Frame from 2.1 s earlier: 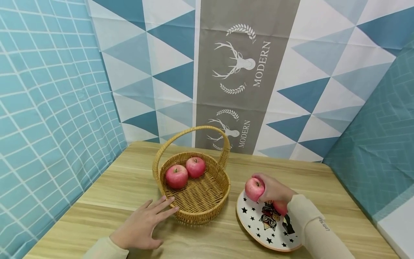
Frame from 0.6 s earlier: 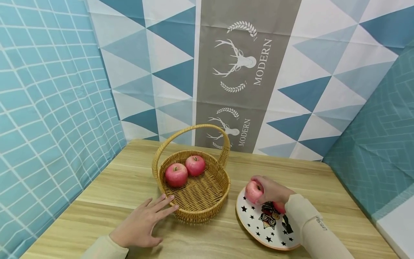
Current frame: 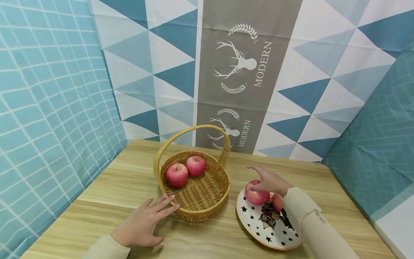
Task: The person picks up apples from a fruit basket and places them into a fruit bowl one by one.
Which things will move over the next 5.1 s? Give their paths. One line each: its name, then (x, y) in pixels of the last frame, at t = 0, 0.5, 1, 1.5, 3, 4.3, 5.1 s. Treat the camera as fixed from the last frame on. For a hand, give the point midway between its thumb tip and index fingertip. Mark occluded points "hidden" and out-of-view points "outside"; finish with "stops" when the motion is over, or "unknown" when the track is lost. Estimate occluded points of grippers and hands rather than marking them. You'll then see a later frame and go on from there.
right hand: (245, 179) (249, 175) (232, 174) (215, 167) (175, 161) (169, 173) (169, 178)

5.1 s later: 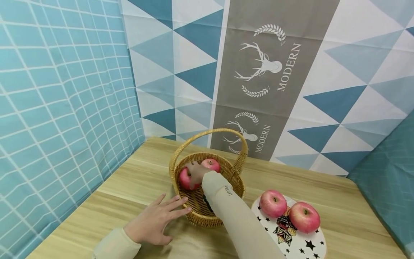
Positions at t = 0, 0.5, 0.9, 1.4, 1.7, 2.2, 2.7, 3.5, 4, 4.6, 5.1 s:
red apple: (190, 178) (189, 181) (190, 178) (195, 172) (198, 171) (205, 176) (205, 178) (228, 184) (244, 185) (260, 191) (277, 198)
right hand: (183, 179) (183, 181) (183, 177) (189, 170) (192, 169) (199, 177) (199, 180) (224, 184) (239, 185) (255, 193) (272, 201)

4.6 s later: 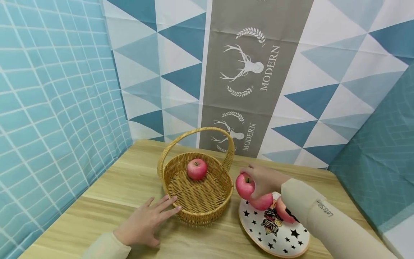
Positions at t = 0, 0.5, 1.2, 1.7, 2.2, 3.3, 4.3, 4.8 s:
red apple: (246, 186) (261, 191) (268, 210) (267, 214) (264, 223) (260, 221) stops
right hand: (242, 188) (258, 194) (263, 212) (260, 215) (258, 223) (259, 214) (258, 196) (251, 188)

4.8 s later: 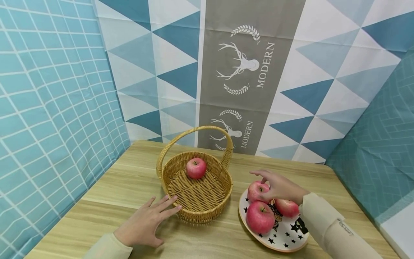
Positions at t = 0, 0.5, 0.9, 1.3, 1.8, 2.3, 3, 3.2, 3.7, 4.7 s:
right hand: (251, 185) (236, 178) (227, 173) (218, 171) (201, 163) (198, 156) (193, 155) (190, 157) (189, 155) (190, 165)

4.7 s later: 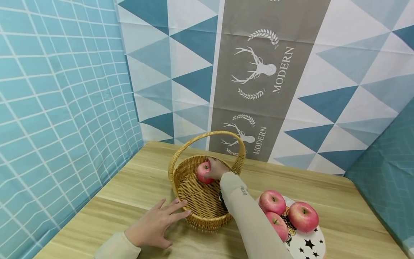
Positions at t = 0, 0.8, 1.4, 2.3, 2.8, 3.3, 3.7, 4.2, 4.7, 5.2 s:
red apple: (206, 173) (206, 172) (206, 173) (205, 162) (209, 164) (215, 168) (220, 171) (229, 176) (235, 175) (259, 174)
right hand: (201, 168) (203, 173) (201, 173) (202, 163) (205, 164) (212, 168) (217, 172) (226, 179) (232, 175) (255, 174)

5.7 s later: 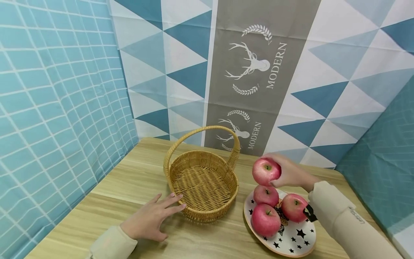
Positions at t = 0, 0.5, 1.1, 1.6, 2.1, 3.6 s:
red apple: (267, 171) (288, 185) (310, 201) (301, 212) (298, 220) (296, 233)
right hand: (261, 172) (284, 186) (307, 202) (299, 213) (295, 221) (293, 232)

